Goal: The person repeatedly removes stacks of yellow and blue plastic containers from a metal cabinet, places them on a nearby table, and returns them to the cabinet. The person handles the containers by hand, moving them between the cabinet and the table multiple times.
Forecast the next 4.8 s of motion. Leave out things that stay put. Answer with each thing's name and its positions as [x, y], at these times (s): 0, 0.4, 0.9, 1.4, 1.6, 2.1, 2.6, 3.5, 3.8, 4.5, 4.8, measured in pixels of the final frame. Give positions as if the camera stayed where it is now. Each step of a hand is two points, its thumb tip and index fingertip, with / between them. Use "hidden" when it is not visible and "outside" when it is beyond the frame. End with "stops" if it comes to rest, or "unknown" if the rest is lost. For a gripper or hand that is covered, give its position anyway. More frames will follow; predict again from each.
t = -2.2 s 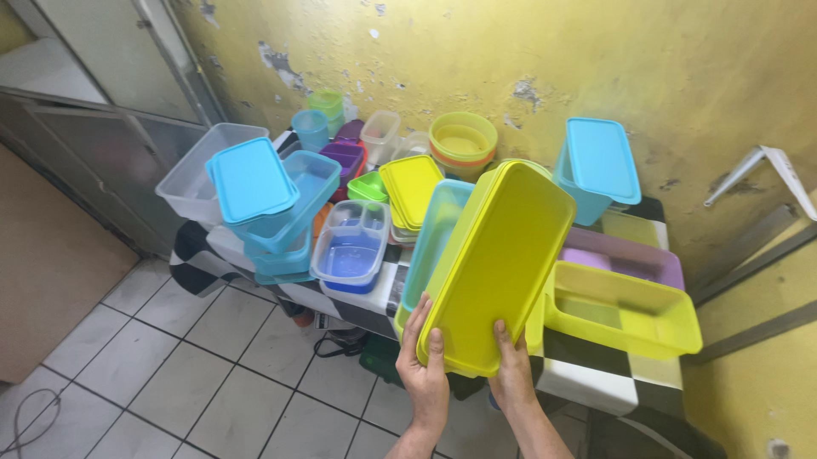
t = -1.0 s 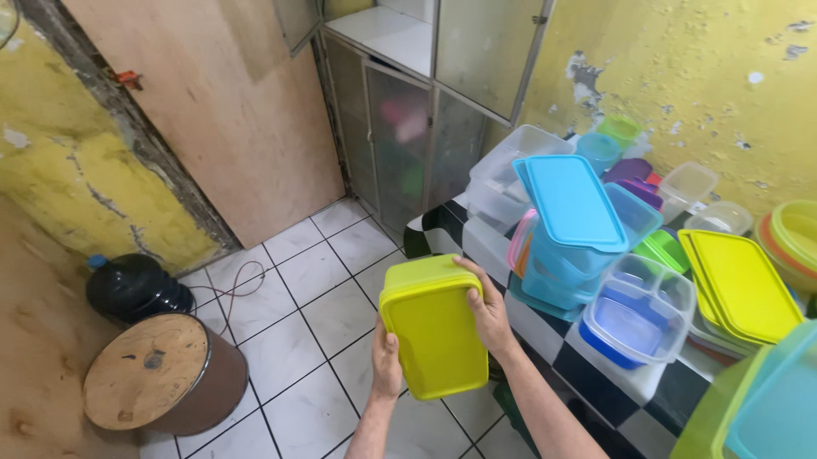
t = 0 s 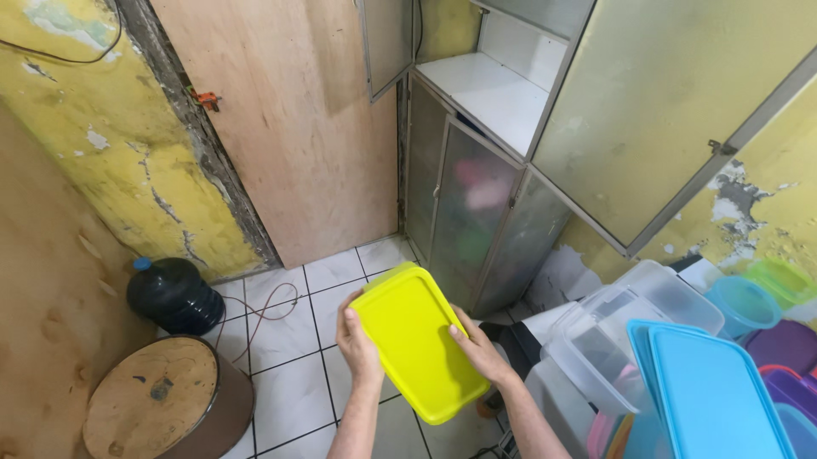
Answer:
yellow-green rectangular container with lid: [416, 342] [397, 280] [426, 186] [437, 130] [452, 117] [480, 79] [472, 64] [454, 48] [454, 51] [440, 46] [440, 46]
left hand: [349, 310]/[364, 294] [333, 241]/[349, 235] [403, 214]/[397, 200] [422, 166]/[423, 166] [443, 151]/[442, 154] [467, 99]/[461, 94] [459, 91]/[460, 84] [446, 81]/[447, 81] [445, 73]/[443, 75] [431, 86]/[434, 73] [427, 114]/[431, 100]
right hand: [452, 328]/[451, 307] [442, 288]/[449, 287] [456, 216]/[446, 222] [453, 169]/[464, 173] [472, 146]/[481, 149] [505, 119]/[509, 126] [483, 101]/[489, 110] [451, 83]/[471, 84] [447, 92]/[465, 87] [430, 99]/[446, 87] [430, 124]/[449, 110]

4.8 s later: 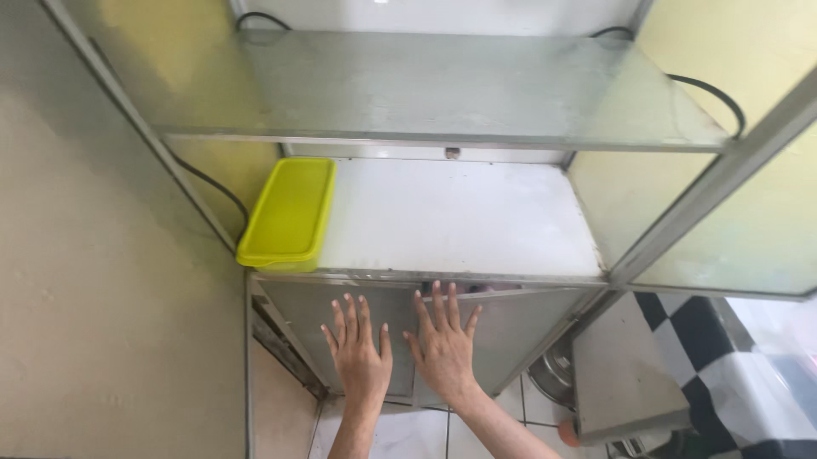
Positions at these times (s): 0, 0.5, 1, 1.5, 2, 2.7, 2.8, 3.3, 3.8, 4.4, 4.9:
left hand: [385, 326]/[361, 299] [523, 402]/[504, 364] outside/[707, 430] outside outside outside outside outside outside outside outside
right hand: [408, 335]/[420, 294] [563, 416]/[588, 376] outside outside outside outside outside outside outside outside outside

